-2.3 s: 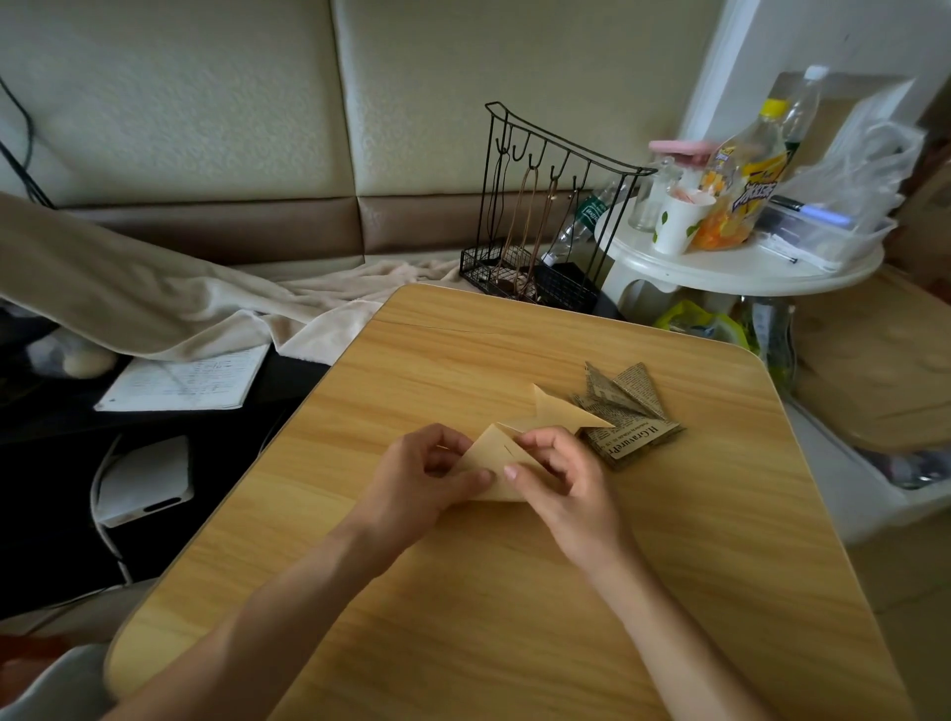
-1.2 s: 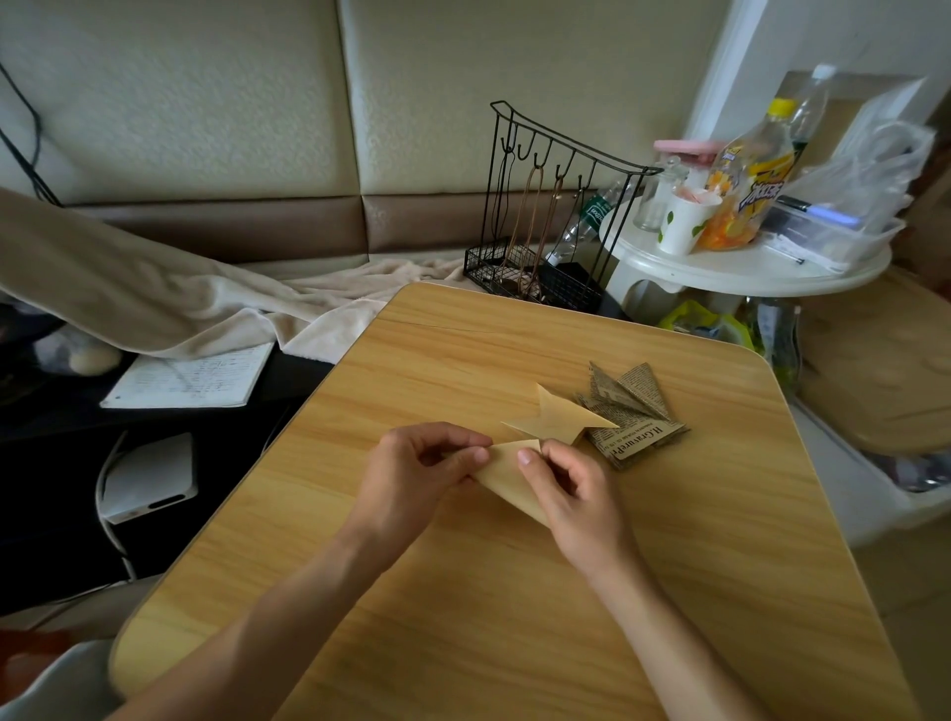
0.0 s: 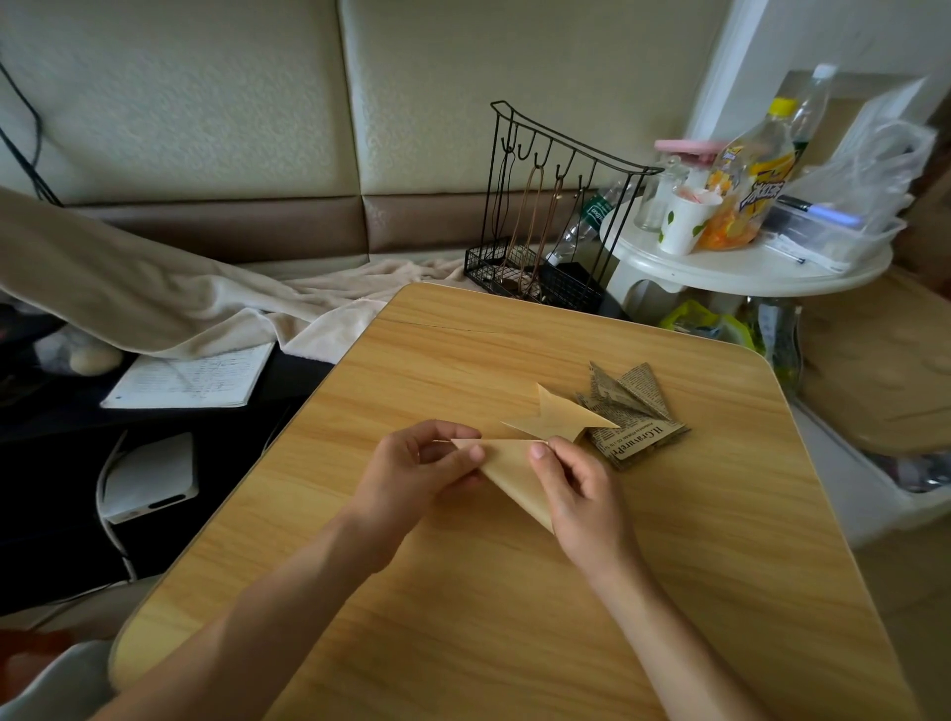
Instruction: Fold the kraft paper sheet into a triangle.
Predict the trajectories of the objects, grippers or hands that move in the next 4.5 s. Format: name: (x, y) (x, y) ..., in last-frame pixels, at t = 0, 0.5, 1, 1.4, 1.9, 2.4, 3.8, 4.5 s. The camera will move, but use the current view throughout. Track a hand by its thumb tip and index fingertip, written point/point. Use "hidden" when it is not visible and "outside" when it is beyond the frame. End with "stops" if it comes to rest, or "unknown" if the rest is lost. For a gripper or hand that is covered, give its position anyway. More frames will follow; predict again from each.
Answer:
folded plain kraft paper triangle: (513, 471) (510, 469) (510, 470) (508, 469) (509, 471) (508, 484) (512, 447) (511, 456)
left hand: (483, 451)/(480, 440) (460, 439)/(470, 435) (462, 436)/(466, 438) (447, 430)/(460, 438) (481, 443)/(476, 464) (490, 468)/(490, 475) (495, 473)/(495, 472) (496, 499)/(496, 490)
right hand: (535, 443)/(552, 485) (533, 442)/(540, 481) (535, 446)/(548, 489) (533, 445)/(550, 489) (534, 442)/(547, 485) (519, 453)/(526, 481) (492, 481)/(558, 398) (523, 457)/(581, 400)

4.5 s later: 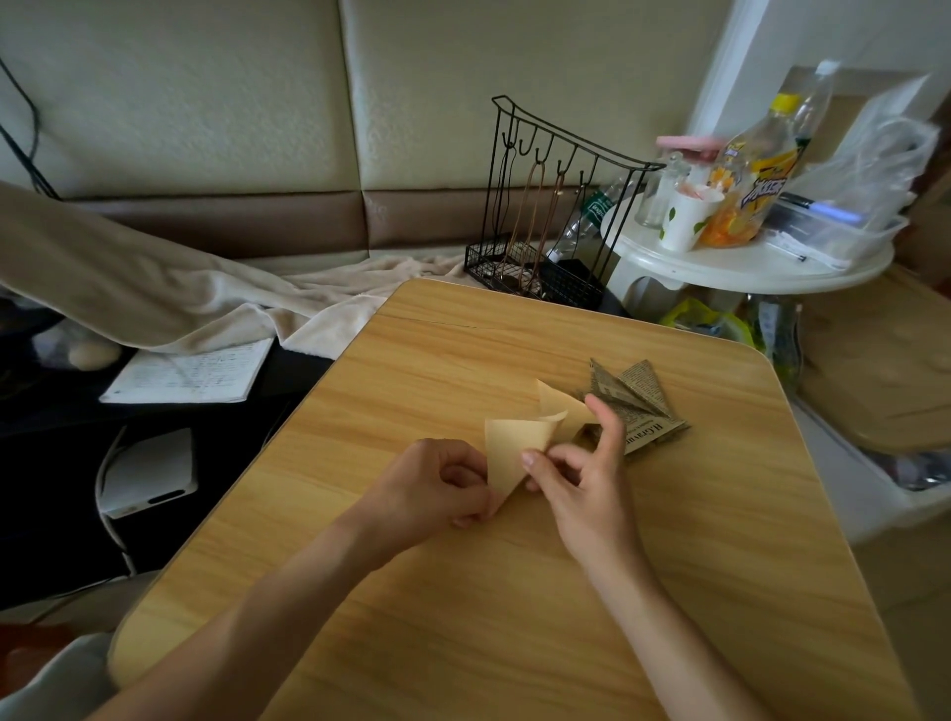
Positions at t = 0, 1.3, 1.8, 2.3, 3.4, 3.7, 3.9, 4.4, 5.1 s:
folded plain kraft paper triangle: (511, 452) (502, 473) (500, 471) (498, 488) (477, 497) (464, 462) (472, 466) stops
left hand: (496, 495)/(496, 486) (488, 464)/(488, 484) (483, 462)/(476, 488) (494, 460)/(492, 470) (456, 426)/(461, 440) (420, 411)/(427, 427) (448, 421)/(450, 436) (473, 436)/(469, 445) (476, 450)/(469, 433)
right hand: (523, 453)/(582, 397) (530, 443)/(534, 453) (546, 432)/(548, 465) (523, 443)/(528, 476) (504, 478)/(510, 498) (526, 451)/(525, 472) (531, 450)/(533, 473) (506, 474)/(516, 496) (518, 460)/(519, 464)

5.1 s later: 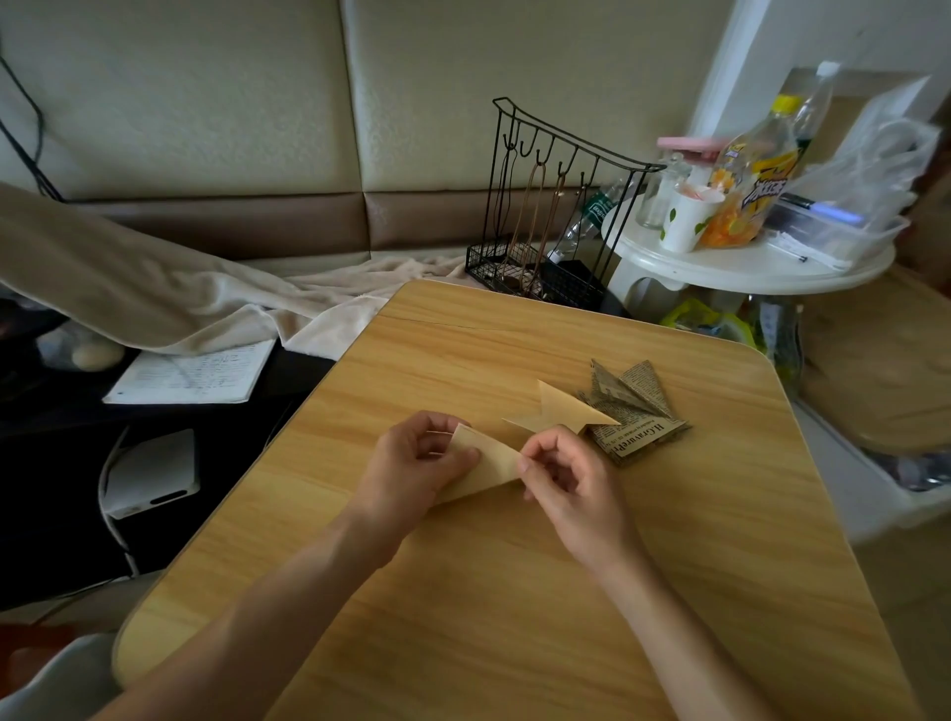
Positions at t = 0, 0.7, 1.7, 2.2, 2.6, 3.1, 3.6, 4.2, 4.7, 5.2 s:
folded plain kraft paper triangle: (480, 465) (479, 483) (497, 484) (491, 478) (483, 440) (493, 494) (501, 482) (509, 432) (496, 464) (483, 486)
left hand: (477, 450)/(470, 433) (481, 443)/(485, 457) (493, 449)/(500, 436) (483, 440)/(487, 438) (472, 442)/(456, 431) (480, 448)/(468, 431) (493, 470)/(478, 459) (479, 456)/(480, 452) (463, 467)/(474, 440) (468, 445)/(446, 414)
right hand: (519, 460)/(521, 464) (513, 466)/(507, 465) (526, 448)/(514, 476) (517, 456)/(518, 480) (522, 453)/(525, 474) (506, 474)/(506, 472) (521, 459)/(534, 445) (521, 473)/(506, 443) (532, 446)/(540, 418) (510, 475)/(506, 480)

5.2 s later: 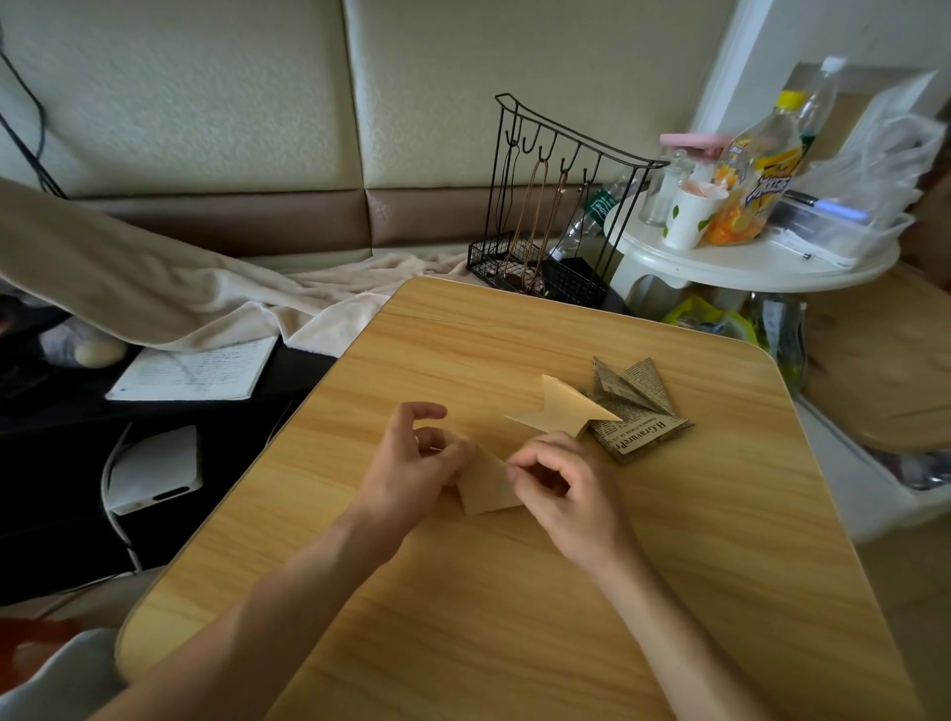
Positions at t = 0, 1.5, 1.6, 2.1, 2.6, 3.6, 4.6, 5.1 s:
folded plain kraft paper triangle: (484, 483) (485, 469) (488, 473) (492, 504) (494, 508) (484, 504) stops
left hand: (469, 442)/(448, 411) (485, 448)/(477, 442) (484, 445)/(479, 446) (495, 458)/(495, 467) (494, 461)/(497, 474) (484, 446)/(492, 467) (491, 454)/(494, 466) (495, 452)/(497, 463)
right hand: (511, 472)/(508, 477) (522, 450)/(523, 464) (524, 456)/(524, 469) (514, 466)/(514, 474) (511, 469)/(508, 465) (507, 468)/(499, 461) (515, 466)/(504, 463) (516, 465)/(506, 464)

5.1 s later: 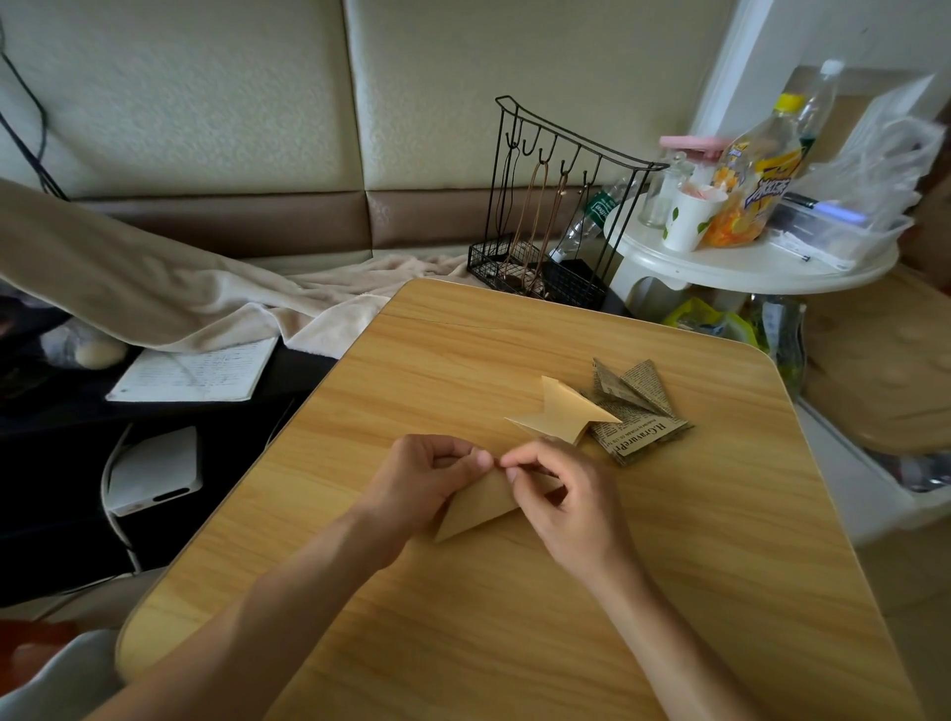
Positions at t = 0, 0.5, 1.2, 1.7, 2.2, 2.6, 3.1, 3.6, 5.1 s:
folded plain kraft paper triangle: (486, 501) (488, 496) (478, 495) (479, 497) (496, 493) (488, 487) (487, 497) (481, 478) (488, 464)
left hand: (496, 454)/(497, 465) (495, 452)/(495, 463) (494, 463)/(498, 467) (489, 446)/(496, 468) (500, 448)/(505, 468) (486, 440)/(498, 465) (505, 458)/(506, 473) (492, 443)/(491, 459) (434, 421)/(471, 442)
right hand: (516, 467)/(506, 466) (519, 462)/(512, 458) (517, 469)/(499, 461) (514, 468)/(500, 462) (525, 454)/(525, 482) (517, 456)/(517, 478) (511, 461)/(512, 482) (526, 454)/(523, 478) (547, 443)/(544, 459)

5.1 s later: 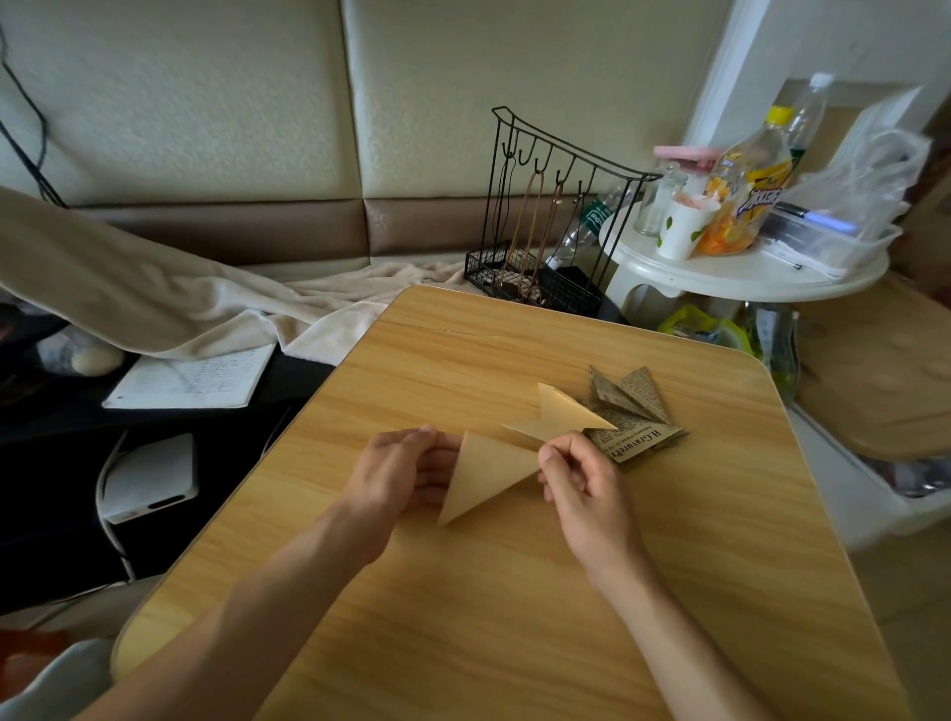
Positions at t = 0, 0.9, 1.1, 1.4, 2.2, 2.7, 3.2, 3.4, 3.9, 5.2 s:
folded plain kraft paper triangle: (484, 471) (481, 476) (479, 464) (488, 468) (495, 467) (492, 458) (503, 447) (504, 451) (525, 469) (480, 469)
left hand: (431, 428)/(468, 449) (463, 439)/(471, 447) (456, 434)/(466, 437) (471, 451)/(477, 446) (476, 458)/(489, 468) (473, 450)/(499, 459) (478, 453)/(503, 456) (482, 448)/(499, 457) (480, 453)/(494, 479) (440, 465)/(442, 483)
right hand: (543, 450)/(540, 466) (540, 447)/(533, 449) (533, 455)/(510, 438) (532, 455)/(511, 450) (480, 495)/(497, 437) (509, 465)/(501, 432) (501, 473)/(502, 435) (498, 481)/(501, 438) (515, 465)/(507, 453) (495, 489)/(492, 490)

